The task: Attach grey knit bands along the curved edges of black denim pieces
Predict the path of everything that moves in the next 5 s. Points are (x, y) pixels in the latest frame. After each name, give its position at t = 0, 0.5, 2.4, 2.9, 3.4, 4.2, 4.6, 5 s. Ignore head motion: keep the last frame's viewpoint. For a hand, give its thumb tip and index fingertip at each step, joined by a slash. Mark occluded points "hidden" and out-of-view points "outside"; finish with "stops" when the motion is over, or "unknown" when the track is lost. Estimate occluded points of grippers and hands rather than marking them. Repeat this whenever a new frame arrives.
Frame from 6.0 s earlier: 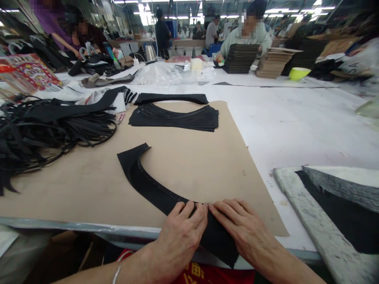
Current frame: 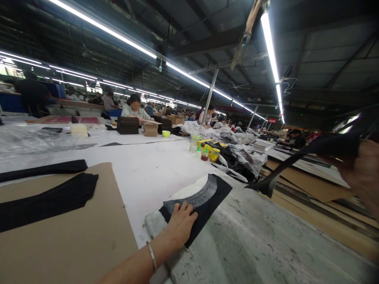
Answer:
curved black denim piece with grey edge: (293, 159) (142, 193) hidden hidden hidden hidden hidden hidden
left hand: (189, 223)/(197, 221) (145, 213)/(132, 185) unknown
right hand: (372, 136)/(327, 151) (138, 182)/(147, 180) unknown

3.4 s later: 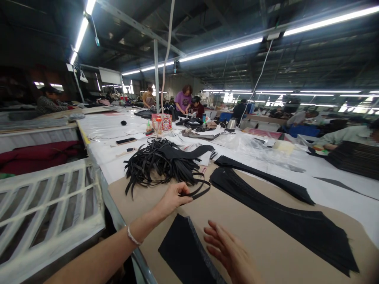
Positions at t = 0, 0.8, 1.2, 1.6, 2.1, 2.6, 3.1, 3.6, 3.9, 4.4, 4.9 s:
narrow black fabric strip: (204, 188) (228, 188) (227, 208) (211, 180) (197, 201) outside outside outside outside outside outside
left hand: (192, 199)/(187, 198) (169, 189)/(172, 183) (219, 195)/(219, 202) (183, 203)/(184, 202) (193, 199)/(195, 204) outside outside outside outside outside outside
right hand: (210, 215)/(201, 217) (247, 208)/(255, 222) (232, 217)/(244, 229) (218, 190)/(216, 189) (194, 190)/(197, 202) outside outside outside outside outside outside

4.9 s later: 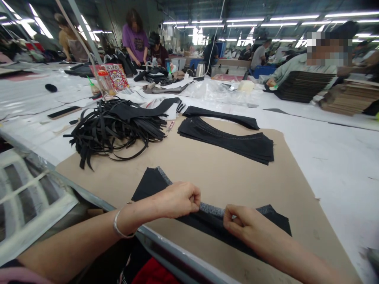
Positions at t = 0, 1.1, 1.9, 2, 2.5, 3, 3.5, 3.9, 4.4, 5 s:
left hand: (195, 210)/(197, 211) (194, 203)/(199, 207) (194, 204)/(198, 207) (194, 204)/(198, 207) (194, 204)/(198, 206) (195, 204)/(196, 197) (200, 223)/(222, 219) (199, 222)/(226, 218) (200, 223)/(229, 219) (209, 226)/(231, 222)
right hand: (229, 222)/(232, 232) (226, 210)/(226, 221) (225, 210)/(225, 221) (225, 210)/(226, 221) (225, 209)/(225, 220) (225, 213)/(226, 216) (231, 215)/(236, 216) (258, 221)/(261, 226) (258, 218)/(259, 224) (261, 219)/(268, 217)

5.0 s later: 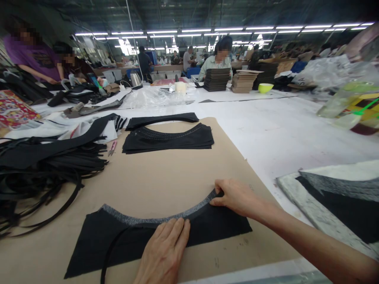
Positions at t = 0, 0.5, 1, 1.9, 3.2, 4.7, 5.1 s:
narrow black fabric strip: (168, 224) (167, 226) (166, 225) (166, 227) (165, 228) (145, 228) (144, 227)
left hand: (171, 242)/(190, 223) (182, 241)/(192, 221) (185, 240)/(192, 221) (154, 237)/(163, 227) (128, 227)/(129, 222) (103, 214)/(105, 209) (102, 213)/(105, 206)
right hand: (214, 201)/(219, 196) (221, 193)/(221, 196) (220, 192)/(223, 190) unknown

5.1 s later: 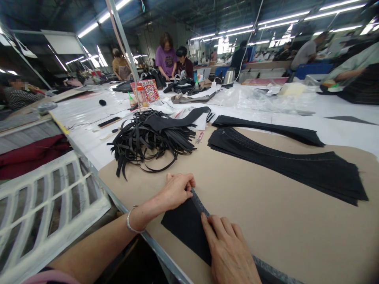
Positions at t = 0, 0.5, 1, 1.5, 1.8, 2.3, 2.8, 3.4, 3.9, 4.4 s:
curved black denim piece with grey edge: (230, 256) (230, 256) (230, 256) (230, 256) (230, 256) (230, 256) (230, 256) outside outside outside
narrow black fabric strip: (230, 243) (229, 243) (230, 243) (233, 245) (234, 245) (233, 245) (234, 249) (240, 262) (248, 265) (251, 268)
left hand: (191, 194)/(194, 189) (187, 191)/(194, 188) (190, 191)/(195, 190) (201, 200)/(197, 199) (194, 194)/(192, 196) (190, 194)/(191, 196) (191, 195)/(192, 198) (200, 209)/(204, 213) (198, 223)/(207, 223) (194, 222)/(201, 221)
right hand: (215, 241)/(202, 215) (216, 242)/(202, 215) (217, 239)/(203, 215) (217, 238)/(202, 216) (216, 237)/(202, 216) (215, 241)/(201, 219) (219, 242)/(202, 220) (208, 211)/(205, 218) (224, 224)/(222, 232) (220, 227)/(216, 218)

